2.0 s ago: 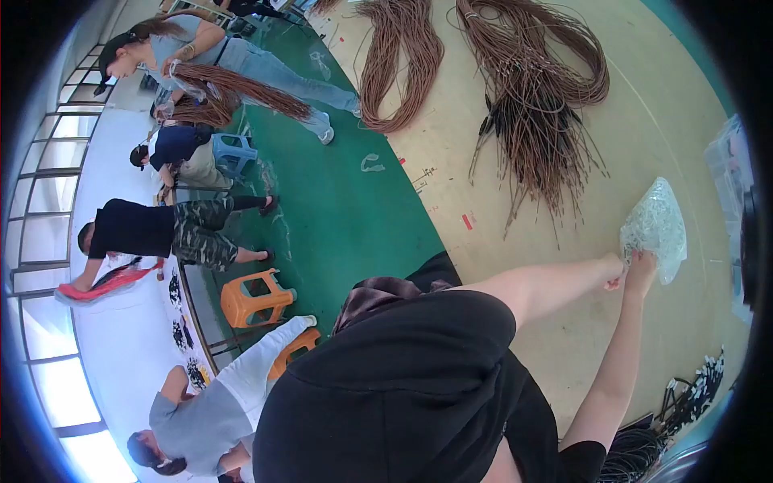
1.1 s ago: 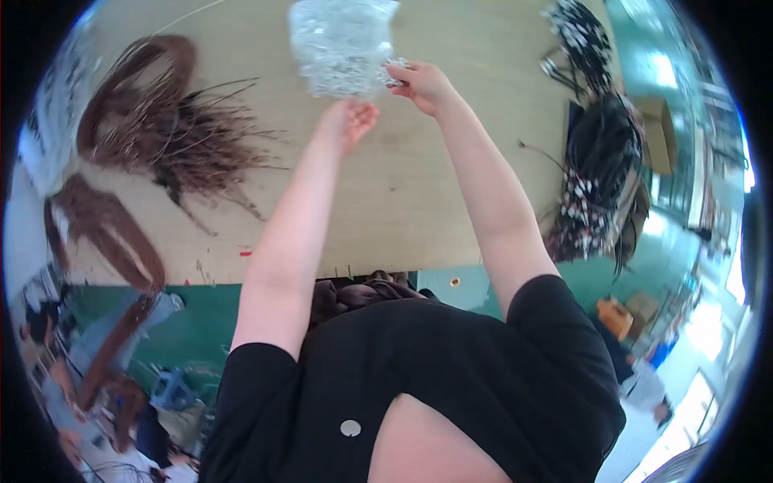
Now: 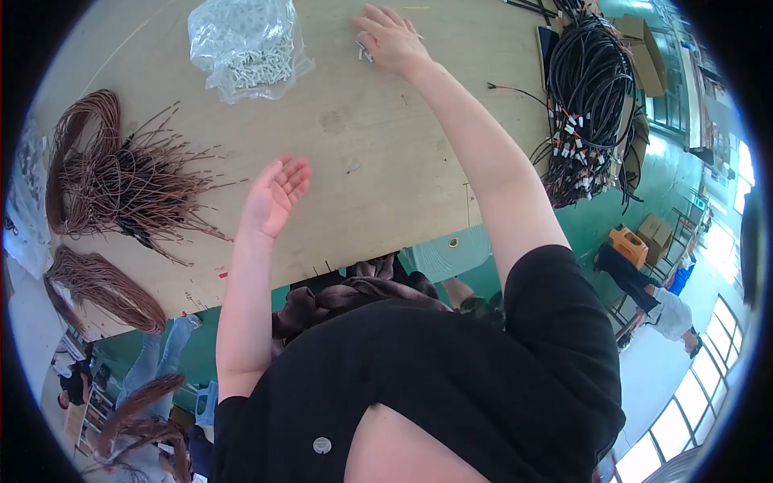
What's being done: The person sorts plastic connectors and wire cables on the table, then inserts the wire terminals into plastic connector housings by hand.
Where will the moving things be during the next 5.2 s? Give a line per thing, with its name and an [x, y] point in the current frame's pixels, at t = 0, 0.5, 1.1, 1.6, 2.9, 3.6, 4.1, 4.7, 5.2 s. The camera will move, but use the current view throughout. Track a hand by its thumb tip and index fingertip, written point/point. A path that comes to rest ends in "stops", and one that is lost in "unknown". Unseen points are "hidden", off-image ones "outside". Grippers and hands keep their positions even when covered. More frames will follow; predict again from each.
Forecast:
handful of small white plastic connectors: [366, 52] [403, 81] [410, 91] [410, 91] [410, 91] [410, 91] [410, 91] [381, 85] [388, 96]
handful of small white plastic connectors: hidden hidden hidden hidden hidden [291, 72] [376, 94] hidden hidden
left hand: [278, 163]/[290, 157] [380, 69]/[373, 44] [275, 45]/[272, 25] [273, 69]/[270, 54] [275, 36]/[265, 41] [290, 43]/[293, 51] [368, 65]/[376, 78] [375, 100]/[373, 103] [184, 173]/[196, 174]
right hand: [367, 33]/[367, 15] [423, 52]/[422, 33] [452, 153]/[449, 140] [431, 171]/[426, 156] [428, 210]/[425, 196] [423, 211]/[419, 201] [422, 211]/[418, 203] [398, 67]/[403, 46] [400, 69]/[401, 52]

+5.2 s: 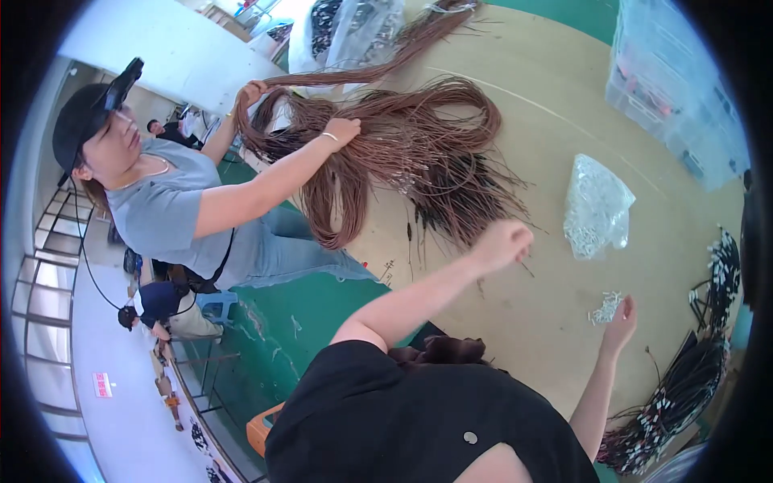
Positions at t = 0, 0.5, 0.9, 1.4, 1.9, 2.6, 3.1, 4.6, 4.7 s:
left hand: [529, 237]/[528, 244] [481, 236]/[483, 243] [396, 295]/[401, 299] [307, 335]/[316, 333] [163, 372]/[167, 367] [130, 290]/[135, 287] [139, 217]/[143, 219] [313, 60]/[315, 56] [312, 61]/[315, 56]
right hand: [621, 303]/[627, 294] [494, 303]/[504, 290] [465, 305]/[474, 291] [386, 339]/[388, 324] [294, 347]/[297, 338] [235, 278]/[241, 273] [271, 276]/[272, 282] [306, 86]/[313, 84] [314, 78]/[321, 77]

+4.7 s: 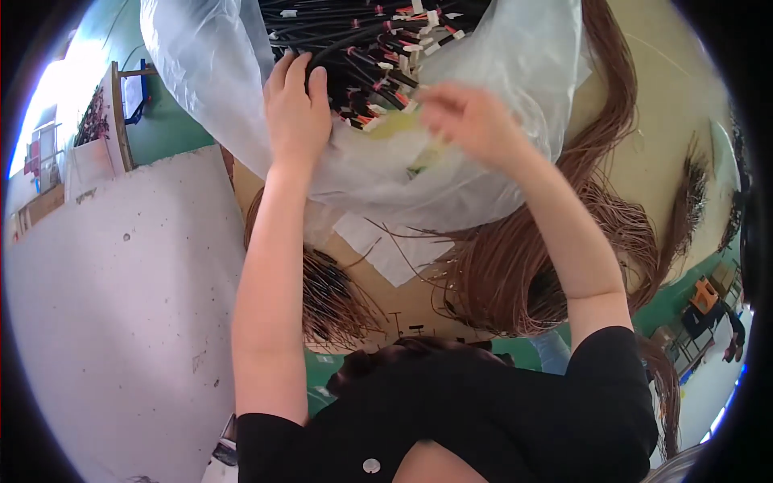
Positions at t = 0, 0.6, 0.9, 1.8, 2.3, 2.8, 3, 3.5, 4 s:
black cable with orange wires and white plug: [332, 52] [409, 58] [405, 65] [428, 78] [413, 71] stops
left hand: [325, 69]/[311, 53] [379, 78]/[371, 61] [359, 72]/[355, 54] [362, 69]/[362, 51] [398, 78]/[392, 66] [389, 74]/[384, 68] [403, 78]/[390, 76] [395, 69]/[384, 74] [418, 77]/[415, 81]
right hand: [425, 122]/[420, 103] [452, 43]/[431, 42] [447, 49]/[425, 55] [478, 73]/[455, 74] [467, 61]/[432, 57] [455, 53]/[434, 48] [445, 52]/[436, 68] [442, 51]/[436, 74] [437, 56]/[428, 79]

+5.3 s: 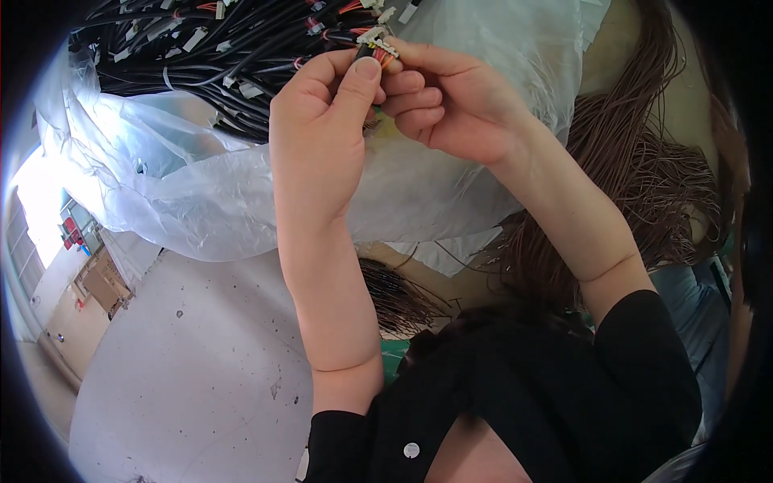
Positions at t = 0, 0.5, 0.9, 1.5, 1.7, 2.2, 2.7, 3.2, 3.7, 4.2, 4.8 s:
black cable with orange wires and white plug: [366, 53] [360, 50] [352, 40] [360, 36] [363, 33] [350, 38] [315, 44] [309, 54] hidden hidden hidden
left hand: [370, 61]/[382, 63] [368, 52]/[383, 60] [359, 43]/[368, 57] [352, 32]/[374, 55] [354, 32]/[378, 51] [359, 48]/[367, 53] [329, 56]/[328, 52] [337, 60]/[338, 47] [550, 412]/[555, 406] [572, 400]/[574, 397] [657, 375]/[655, 373]
right hand: [398, 42]/[381, 67] [396, 38]/[378, 61] [390, 36]/[366, 53] [390, 31]/[362, 53] [394, 30]/[366, 52] [393, 44]/[367, 53] [437, 308]/[424, 299] [462, 375]/[455, 369] [519, 404]/[516, 397] [553, 400]/[551, 397] [580, 362]/[579, 360]

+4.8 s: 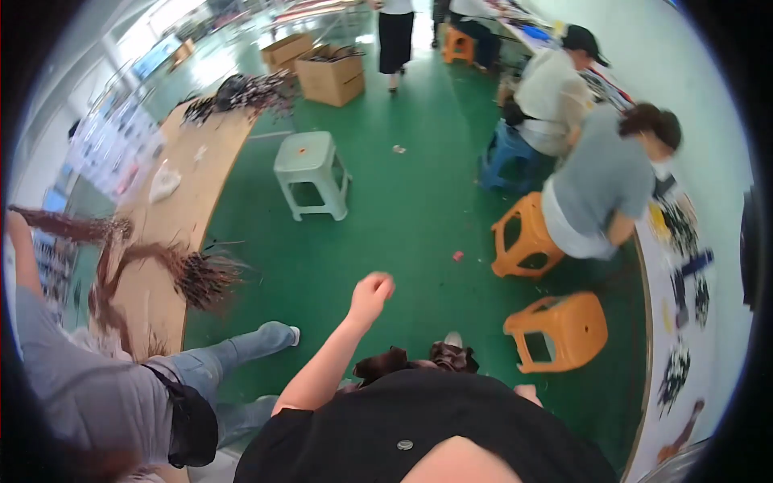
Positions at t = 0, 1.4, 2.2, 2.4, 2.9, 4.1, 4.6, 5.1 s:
bundle of short black cables with white plugs: [199, 110] [199, 110] [199, 110] [199, 110] [209, 111] [209, 123] [216, 126] [217, 125]
left hand: [390, 284]/[393, 289] [170, 187]/[176, 181] [190, 121]/[190, 125] [188, 110]/[187, 119] [199, 111]/[202, 119] [204, 132]/[213, 139] [207, 135]/[214, 142] [222, 129]/[217, 133]
right hand: [509, 395]/[508, 394] [338, 105]/[339, 104] [220, 119]/[218, 118] [218, 119]/[221, 119] [205, 107]/[208, 112] [211, 118]/[213, 124] [215, 111]/[218, 114] [258, 82]/[257, 80]

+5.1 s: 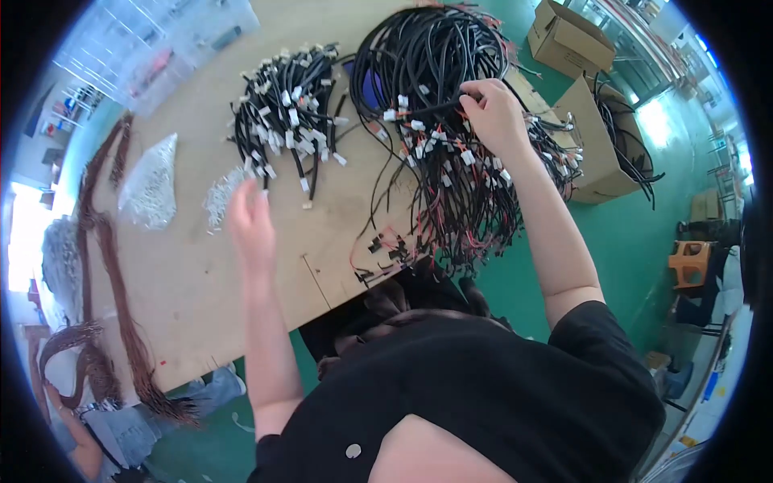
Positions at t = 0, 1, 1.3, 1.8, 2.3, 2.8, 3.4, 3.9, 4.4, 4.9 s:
long black cable with red and orange wires: [465, 100] [482, 272] [454, 359] [375, 351] [326, 332] [296, 317] [291, 327] [297, 330] [305, 295] [283, 276]
left hand: [259, 197]/[249, 184] [401, 310]/[399, 288] [371, 385]/[366, 363] [322, 414]/[306, 393] [287, 280]/[297, 263] [267, 269]/[289, 250] [274, 285]/[289, 281] [285, 289]/[306, 282] [295, 283]/[305, 276] [274, 280]/[284, 276]
right hand: [471, 97]/[474, 84] [584, 85]/[552, 67] [606, 99]/[571, 68] [492, 100]/[482, 110] [310, 282]/[311, 294] [307, 258]/[302, 255] [289, 252]/[289, 262] [289, 258]/[289, 265] [293, 269]/[294, 270] [294, 105]/[307, 91]

